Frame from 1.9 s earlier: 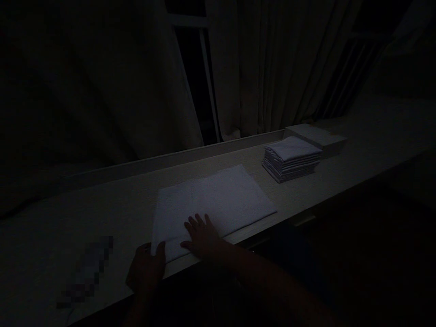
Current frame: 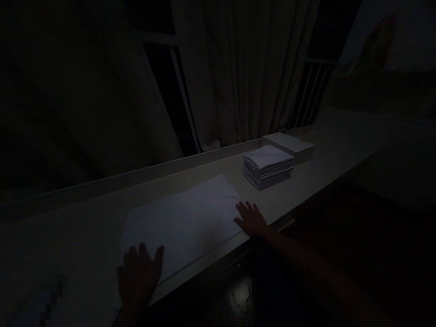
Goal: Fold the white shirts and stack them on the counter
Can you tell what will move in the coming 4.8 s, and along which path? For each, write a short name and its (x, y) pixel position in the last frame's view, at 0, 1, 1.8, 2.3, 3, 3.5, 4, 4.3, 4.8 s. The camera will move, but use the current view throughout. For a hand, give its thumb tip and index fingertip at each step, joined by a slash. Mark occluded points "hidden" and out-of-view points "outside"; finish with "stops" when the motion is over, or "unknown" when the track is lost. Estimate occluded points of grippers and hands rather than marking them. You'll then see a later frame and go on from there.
white shirt: (184, 227) (184, 227) (175, 239) (183, 230) (186, 224) (186, 222) (196, 218) (197, 216) (195, 223)
right hand: (235, 220)/(237, 205) (143, 263)/(139, 251) (125, 228)/(126, 216) (201, 229)/(199, 215) (201, 232)/(198, 220) (199, 230)/(198, 219) (198, 229)/(198, 218) (194, 232)/(195, 220) (249, 205)/(251, 202)

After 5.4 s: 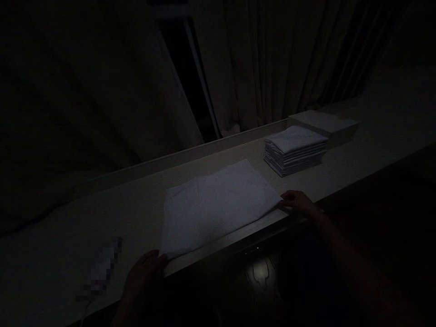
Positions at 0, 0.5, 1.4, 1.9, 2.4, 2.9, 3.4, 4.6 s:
left hand: (167, 256)/(162, 253) (164, 257)/(161, 252) (166, 256)/(160, 253) (165, 256)/(158, 251) (163, 256)/(156, 254) (163, 259)/(155, 257) (164, 262)/(155, 260) (166, 255)/(169, 260)
right hand: (280, 203)/(281, 201) (283, 206)/(281, 195) (280, 201)/(281, 195) (280, 209)/(278, 204) (283, 203)/(282, 197) (281, 203)/(284, 195) (283, 207)/(283, 197) (171, 192)/(169, 187)

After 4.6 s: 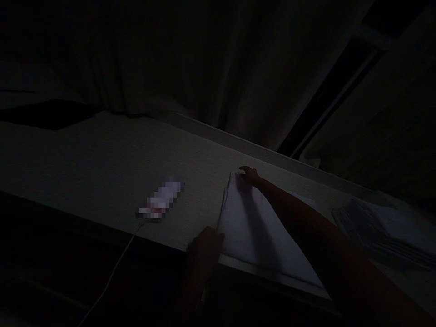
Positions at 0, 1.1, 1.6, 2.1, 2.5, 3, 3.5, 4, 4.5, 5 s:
white shirt: (272, 229) (272, 232) (267, 221) (268, 221) (273, 217) (267, 221) (261, 224) (266, 222) (263, 234) (270, 240)
left hand: (222, 234)/(218, 238) (214, 228)/(210, 223) (234, 243)/(231, 222) (256, 254)/(264, 249) (336, 295)/(346, 279) (342, 302)/(355, 290) (347, 303)/(358, 288) (221, 249)/(222, 218) (195, 251)/(213, 241) (199, 256)/(215, 242)
right hand: (241, 175)/(240, 169) (232, 175)/(231, 168) (301, 259)/(300, 241) (348, 265)/(339, 268) (335, 259)/(335, 258) unknown

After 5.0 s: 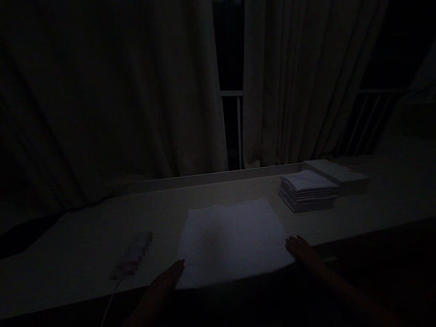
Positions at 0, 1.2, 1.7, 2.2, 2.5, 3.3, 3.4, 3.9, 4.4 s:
white shirt: (233, 242) (231, 233) (223, 223) stops
left hand: (174, 284)/(185, 267) (160, 232)/(160, 222) unknown
right hand: (297, 254)/(285, 249) (299, 211)/(297, 211) (263, 179)/(265, 185) (271, 225)/(272, 215) (284, 228)/(282, 224) (247, 235)/(252, 243) (243, 237)/(245, 240) (241, 238)/(240, 238) (240, 251)/(238, 252)

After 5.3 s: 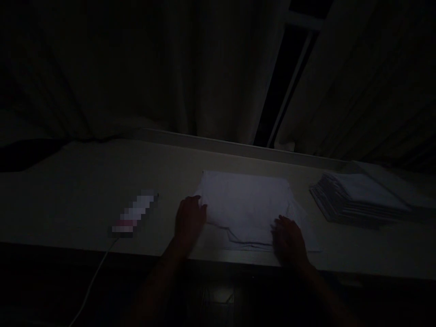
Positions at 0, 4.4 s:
right hand: (277, 230)/(275, 221) (302, 217)/(306, 214)

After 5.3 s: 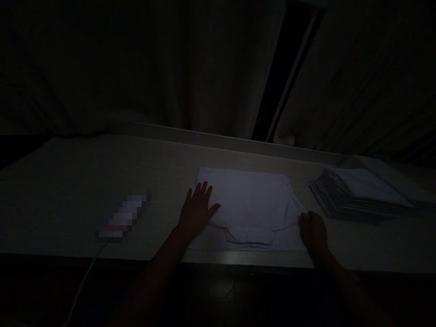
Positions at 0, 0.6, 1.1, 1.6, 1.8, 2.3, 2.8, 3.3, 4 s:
white shirt: (244, 209) (244, 208) (236, 213) (249, 208) (251, 206) (254, 204) stops
left hand: (217, 206)/(212, 190) (213, 205)/(207, 194) (206, 175)/(196, 175) (250, 219)/(255, 204) (253, 241)/(266, 230) (251, 241)/(265, 226) unknown
right hand: (303, 215)/(307, 211) (303, 214)/(307, 210) (305, 212)/(309, 209) (314, 213)/(313, 209) (315, 207)/(314, 205) (296, 208)/(301, 205) (294, 203)/(293, 206) (302, 198)/(300, 205) (299, 202)/(297, 205)

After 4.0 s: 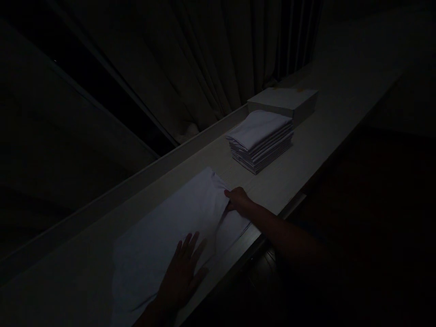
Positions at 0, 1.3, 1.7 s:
right hand: (222, 190)/(225, 193) (214, 188)/(217, 187) unknown

